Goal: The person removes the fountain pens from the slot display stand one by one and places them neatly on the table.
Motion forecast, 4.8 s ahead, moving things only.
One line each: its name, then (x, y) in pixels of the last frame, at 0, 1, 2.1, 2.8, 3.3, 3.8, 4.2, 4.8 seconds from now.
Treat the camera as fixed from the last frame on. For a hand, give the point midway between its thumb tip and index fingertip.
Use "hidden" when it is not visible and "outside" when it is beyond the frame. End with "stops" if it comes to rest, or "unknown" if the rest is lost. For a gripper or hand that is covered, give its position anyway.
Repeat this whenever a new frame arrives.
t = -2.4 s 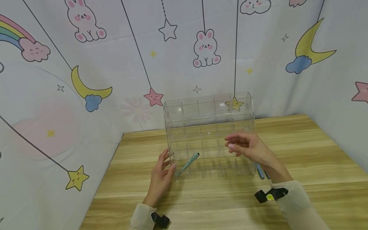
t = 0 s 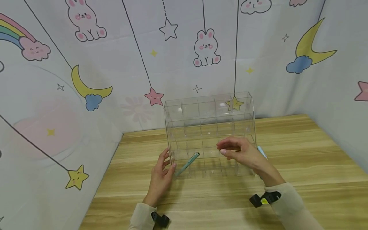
right hand: (215, 148) (213, 150) (207, 152) (204, 153) (203, 153) (199, 153) (198, 154) (194, 154)

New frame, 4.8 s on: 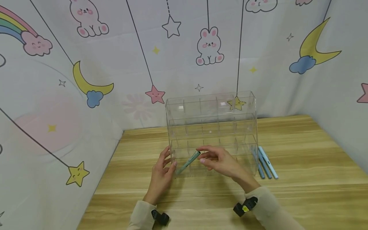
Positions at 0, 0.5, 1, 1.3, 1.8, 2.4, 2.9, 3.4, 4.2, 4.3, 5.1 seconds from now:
teal green fountain pen: (189, 162) (189, 162) (189, 162) (189, 162) (189, 162) (189, 160) (190, 159) (195, 156) (204, 160) (206, 159) (213, 154)
right hand: (195, 154) (194, 155) (193, 157) (193, 158) (192, 155) (196, 154) (198, 151) (201, 146) (206, 141) (207, 140) (214, 135)

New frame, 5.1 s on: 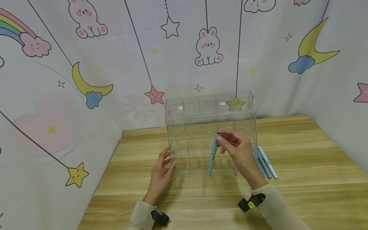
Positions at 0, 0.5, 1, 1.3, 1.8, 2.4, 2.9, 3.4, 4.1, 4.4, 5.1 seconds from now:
teal green fountain pen: (213, 155) (221, 152) (227, 149) (229, 148) (234, 147) (243, 145) (250, 142) (254, 143) (259, 142) (264, 141) (268, 141)
right hand: (213, 135) (221, 133) (227, 130) (228, 129) (232, 127) (239, 124) (245, 122) (248, 122) (254, 120) (258, 119) (261, 121)

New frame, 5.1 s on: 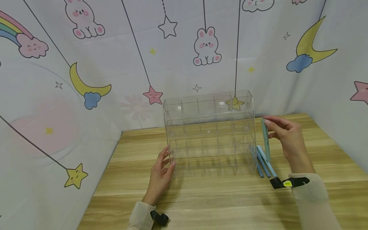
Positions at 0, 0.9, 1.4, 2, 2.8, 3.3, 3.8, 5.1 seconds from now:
teal green fountain pen: (266, 141) (271, 143) (273, 146) (273, 149) (273, 153) (273, 155) (273, 157) (272, 159)
right hand: (259, 120) (262, 123) (264, 126) (264, 130) (263, 133) (263, 135) (262, 136) (262, 142)

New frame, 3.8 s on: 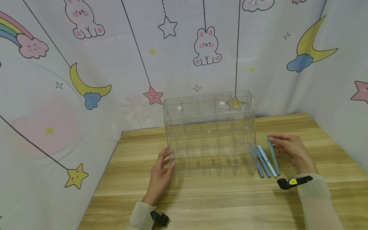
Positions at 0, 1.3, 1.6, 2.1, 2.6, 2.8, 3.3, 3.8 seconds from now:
right hand: (263, 136) (262, 142) stops

